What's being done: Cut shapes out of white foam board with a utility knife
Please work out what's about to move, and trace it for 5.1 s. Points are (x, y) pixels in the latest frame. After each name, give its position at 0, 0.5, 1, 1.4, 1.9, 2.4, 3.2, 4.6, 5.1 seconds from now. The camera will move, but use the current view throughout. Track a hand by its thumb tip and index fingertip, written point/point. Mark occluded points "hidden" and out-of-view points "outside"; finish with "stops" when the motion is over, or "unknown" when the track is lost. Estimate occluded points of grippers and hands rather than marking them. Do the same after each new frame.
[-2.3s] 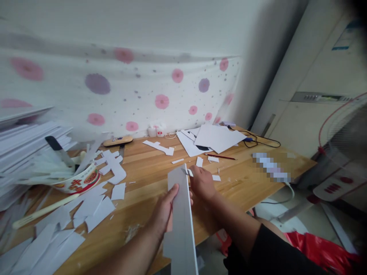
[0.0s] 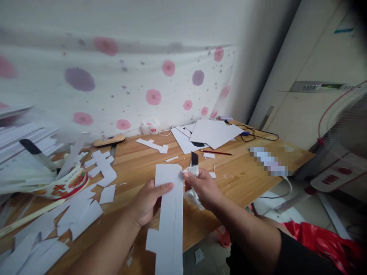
long notched white foam board piece: (169, 222) (164, 217) (167, 221) (165, 223) (164, 224) (164, 226) (166, 230) stops
knife blade with white tissue-wrapped handle: (193, 173) (181, 185) (182, 187) (181, 191) (178, 195) (180, 193) (180, 186) (186, 173) (181, 198)
left hand: (175, 186)/(177, 180) (165, 184)/(168, 185) (171, 193)/(174, 195) (170, 197)/(177, 200) (169, 196)/(176, 202) (169, 202)/(177, 208) (170, 207)/(178, 219) (170, 202)/(177, 202) (169, 200)/(176, 203)
right hand: (183, 174)/(187, 182) (176, 184)/(177, 188) (179, 187)/(179, 190) (178, 190)/(177, 191) (175, 192)/(174, 192) (177, 186)/(173, 187) (176, 182)/(175, 184) (181, 172)/(183, 180) (179, 194)/(177, 195)

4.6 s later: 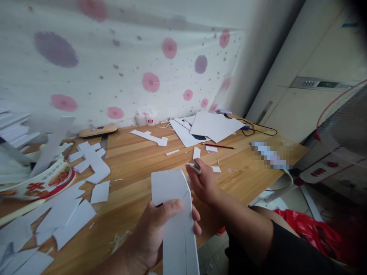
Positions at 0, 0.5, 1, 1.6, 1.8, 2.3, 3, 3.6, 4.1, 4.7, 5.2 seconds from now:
long notched white foam board piece: (179, 237) (179, 235) (181, 238) (184, 239) (186, 240) (189, 240) (173, 215) (175, 208) (180, 191) (157, 167) (164, 169)
knife blade with white tissue-wrapped handle: (194, 167) (192, 195) (194, 193) (193, 191) (192, 185) (193, 157) (203, 174) (194, 183) (197, 160) (185, 189) (177, 189)
left hand: (183, 201)/(189, 201) (182, 199)/(189, 202) (185, 207)/(193, 208) (187, 212)/(197, 218) (190, 213)/(199, 221) (200, 221)/(207, 232) (174, 184)/(176, 184) (165, 175)/(166, 176) (160, 170)/(181, 186) (160, 170)/(159, 188) (168, 172)/(161, 189)
right hand: (189, 165)/(191, 174) (189, 190)/(187, 192) (190, 189)/(186, 188) (187, 186)/(184, 187) (186, 182)/(183, 182) (190, 158)/(190, 166) (194, 168)/(193, 179) (176, 198)/(185, 197) (201, 169)/(199, 169) (184, 183)/(184, 189) (183, 180)/(183, 186)

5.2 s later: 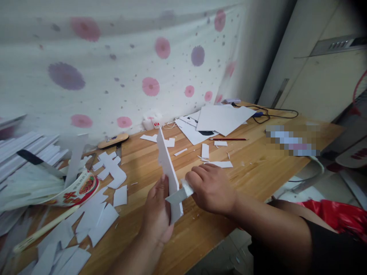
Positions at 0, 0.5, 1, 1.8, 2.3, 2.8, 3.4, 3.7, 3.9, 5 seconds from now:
long notched white foam board piece: (169, 172) (183, 180) (170, 170) (185, 161) (171, 158) (174, 155) (178, 159) (177, 160) (177, 161) (178, 165)
knife blade with white tissue-wrapped handle: (186, 189) (197, 161) (194, 178) (190, 185) (189, 193) (188, 194) (193, 189) (193, 188) (192, 185) (203, 164)
left hand: (173, 175)/(169, 191) (178, 182)/(177, 199) (158, 182)/(179, 192) (192, 210)/(199, 191) (190, 202)/(185, 179) (193, 202)/(185, 184) (195, 200)/(186, 191) (196, 201)/(188, 193) (198, 201)/(188, 192) (167, 212)/(193, 188)
right hand: (190, 180)/(192, 185) (198, 162)/(200, 166) (186, 181)/(191, 189) (186, 197)/(184, 196) (192, 189)/(195, 191) (192, 185)/(196, 190) (197, 178)/(199, 182) (197, 176)/(197, 180) (195, 176)/(196, 178) (192, 165)/(195, 173)

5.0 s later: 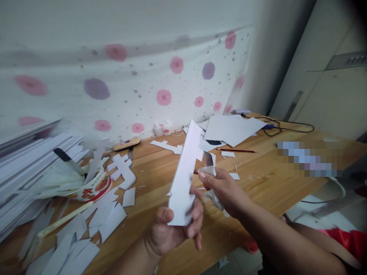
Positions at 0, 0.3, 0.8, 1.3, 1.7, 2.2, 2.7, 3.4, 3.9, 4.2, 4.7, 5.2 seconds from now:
long notched white foam board piece: (185, 172) (199, 180) (203, 179) (205, 184) (198, 173) (197, 149) (226, 146) (242, 149) (207, 215) (205, 208) (199, 206) (192, 204)
knife blade with white tissue-wrapped handle: (209, 173) (217, 170) (219, 171) (219, 175) (222, 183) (240, 176) (278, 177) (308, 188) (251, 222) (243, 201) (195, 196) (192, 200)
left hand: (174, 215)/(198, 195) (182, 206)/(197, 193) (191, 193)/(189, 203) (199, 206)/(195, 209) (190, 192)/(188, 197) (205, 224)/(204, 203) (163, 273)/(155, 225) (180, 176)/(175, 166) (182, 190)/(180, 174) (178, 195)/(180, 180) (171, 198)/(180, 192) (171, 201)/(181, 197)
right hand: (198, 173)/(201, 181) (200, 174)/(207, 181) (204, 174)/(212, 179) (204, 179)/(212, 184) (208, 187)/(216, 194) (226, 178)/(233, 185) (260, 175)/(268, 183) (288, 186)/(296, 203) (237, 226)/(249, 241) (232, 202)/(229, 193) (201, 198)/(188, 189) (199, 203)/(186, 194)

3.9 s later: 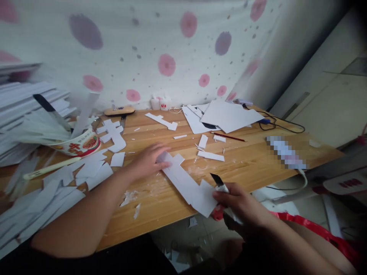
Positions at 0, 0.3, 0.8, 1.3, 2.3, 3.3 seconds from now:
long notched white foam board piece: (187, 183) (186, 179) (181, 177) (175, 174) (176, 175) (181, 175)
knife blade with white tissue-wrapped handle: (223, 192) (221, 177) (180, 167) (176, 170) (176, 174) (184, 181)
left hand: (168, 161)/(169, 148) (164, 165)/(168, 153) (157, 167)/(166, 163) (157, 169)/(166, 167) (152, 168)/(168, 167) (154, 167)/(168, 166)
right hand: (211, 193)/(217, 205) (211, 176)/(211, 170) (184, 169)/(174, 160) (182, 173)/(171, 165) (185, 180)/(175, 174) (195, 190)/(182, 181)

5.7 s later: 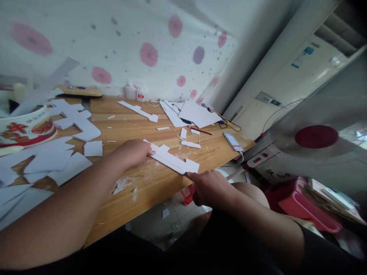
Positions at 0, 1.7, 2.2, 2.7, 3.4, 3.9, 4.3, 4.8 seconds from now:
long notched white foam board piece: (171, 160) hidden (170, 159) (170, 159) (170, 159) (170, 159) (173, 161) (175, 134)
knife blade with white tissue-wrapped handle: (190, 176) (190, 147) (190, 147) (190, 147) (191, 147) (189, 139) (195, 138) (195, 138)
right hand: (198, 190)/(188, 177) (256, 150)/(255, 152) (239, 171)/(238, 170) unknown

